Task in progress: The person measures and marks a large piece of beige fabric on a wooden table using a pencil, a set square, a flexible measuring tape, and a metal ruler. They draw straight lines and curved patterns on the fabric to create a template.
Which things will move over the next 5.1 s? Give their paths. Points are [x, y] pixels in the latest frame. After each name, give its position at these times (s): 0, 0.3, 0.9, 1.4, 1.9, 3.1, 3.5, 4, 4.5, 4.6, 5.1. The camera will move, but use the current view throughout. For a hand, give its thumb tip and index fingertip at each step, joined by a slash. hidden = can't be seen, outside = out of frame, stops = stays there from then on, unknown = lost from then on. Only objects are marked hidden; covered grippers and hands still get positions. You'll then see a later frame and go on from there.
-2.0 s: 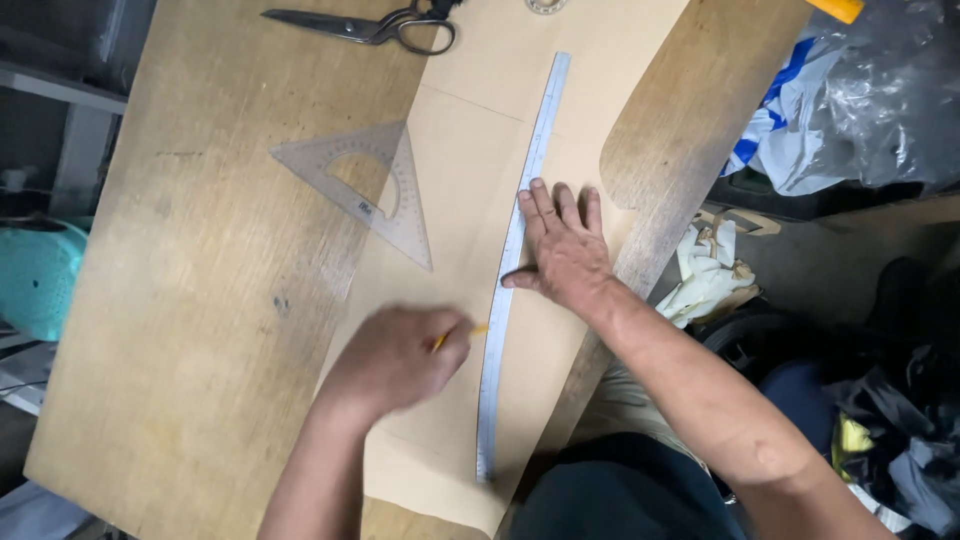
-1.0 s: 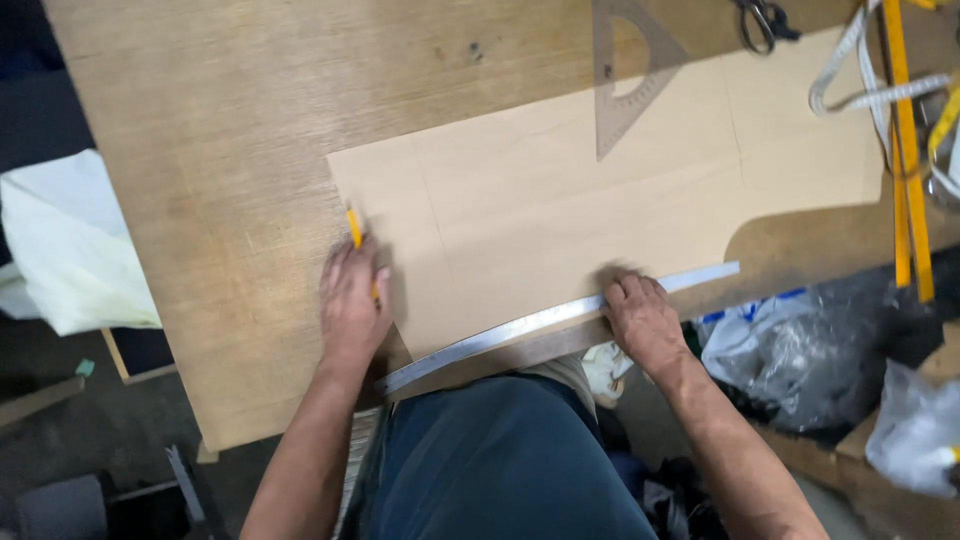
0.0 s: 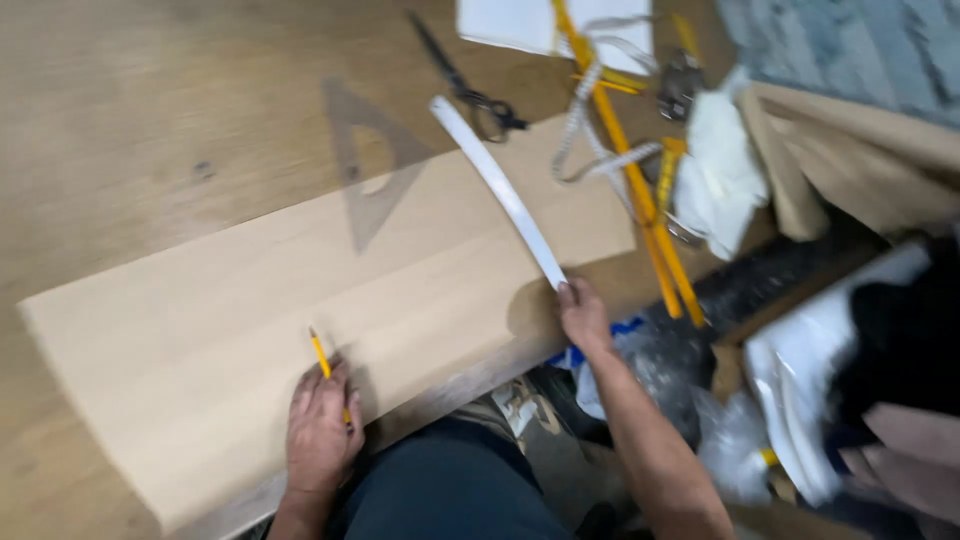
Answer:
curved metal ruler: [516, 210] [520, 190] [500, 171] stops
yellow pencil: [329, 372] [331, 363] [399, 346] [404, 351] [382, 360] outside outside [218, 526] [214, 528] [217, 531] [210, 526]
short orange ruler: [654, 252] [654, 252] [635, 211] [646, 243] [643, 246] [236, 377] [227, 384] [143, 366] [128, 365] stops
left hand: [351, 393]/[342, 362] [359, 385]/[346, 353] [434, 365]/[420, 343] [441, 371]/[423, 350] [415, 390]/[402, 367] outside/[213, 531] [247, 538]/[224, 524] [237, 527]/[211, 511] [234, 532]/[209, 516] stops
right hand: [561, 282]/[559, 281] [560, 233]/[557, 225] [660, 238]/[664, 235] [644, 249]/[659, 244] [639, 257]/[658, 247] [285, 378]/[283, 355] [265, 415]/[190, 354] [178, 404]/[106, 334] [170, 404]/[93, 336] [168, 405]/[95, 335] [178, 400]/[102, 332]

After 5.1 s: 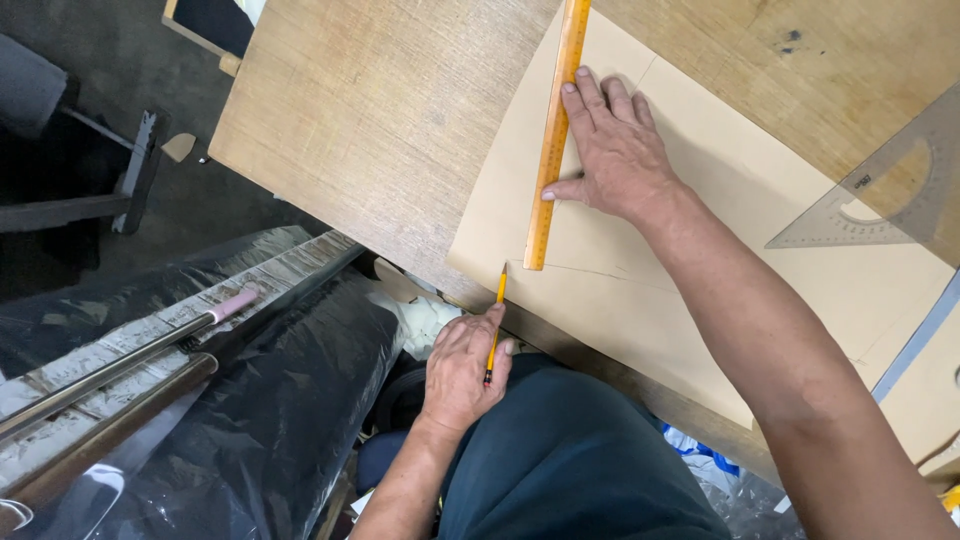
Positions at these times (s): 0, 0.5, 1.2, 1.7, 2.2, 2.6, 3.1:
yellow pencil: [495, 321] [512, 278] [551, 65] [545, 121] [519, 373] [634, 361] [765, 395]
short orange ruler: [557, 129] [557, 137] [555, 140] [554, 137] [557, 152] [729, 302] [822, 345]
left hand: [506, 340]/[502, 309] [521, 302]/[514, 261] [566, 80]/[558, 40] [553, 140]/[552, 114] [524, 385]/[530, 351] [633, 373]/[652, 354] [732, 393]/[770, 359]
right hand: [545, 197]/[569, 86] [546, 197]/[570, 83] [548, 197]/[570, 87] [551, 196]/[566, 89] [552, 216]/[582, 108] [787, 347]/[770, 278] [774, 428]/[777, 390]

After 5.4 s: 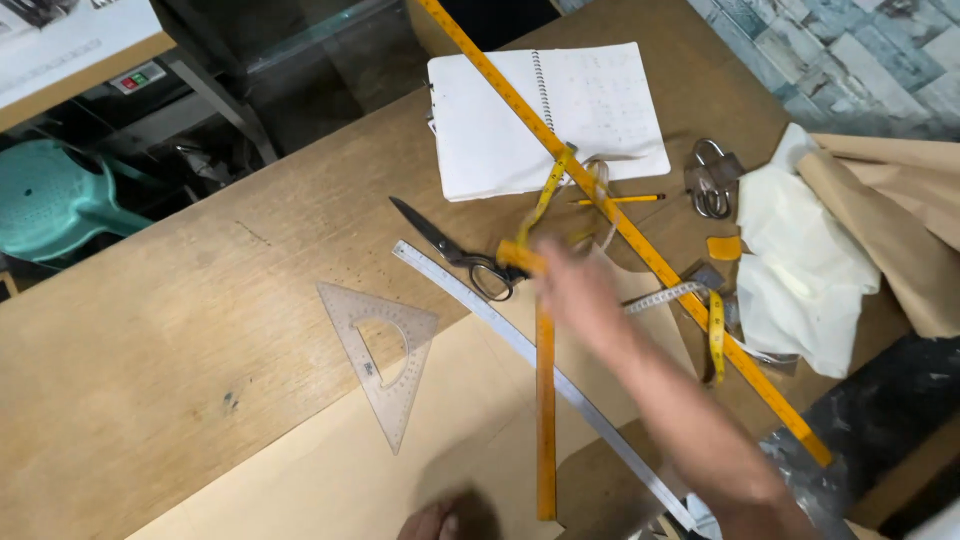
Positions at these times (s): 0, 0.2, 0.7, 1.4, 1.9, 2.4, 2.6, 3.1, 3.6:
yellow pencil: [521, 258] [463, 504] outside outside outside outside outside outside outside
yellow and white measuring tape: [600, 240] [521, 323] outside outside outside outside outside outside outside
left hand: [453, 511]/[460, 486] [413, 490]/[448, 460] outside outside outside outside outside outside outside
right hand: [548, 278]/[537, 254] [482, 496]/[452, 480] outside outside outside outside outside outside outside

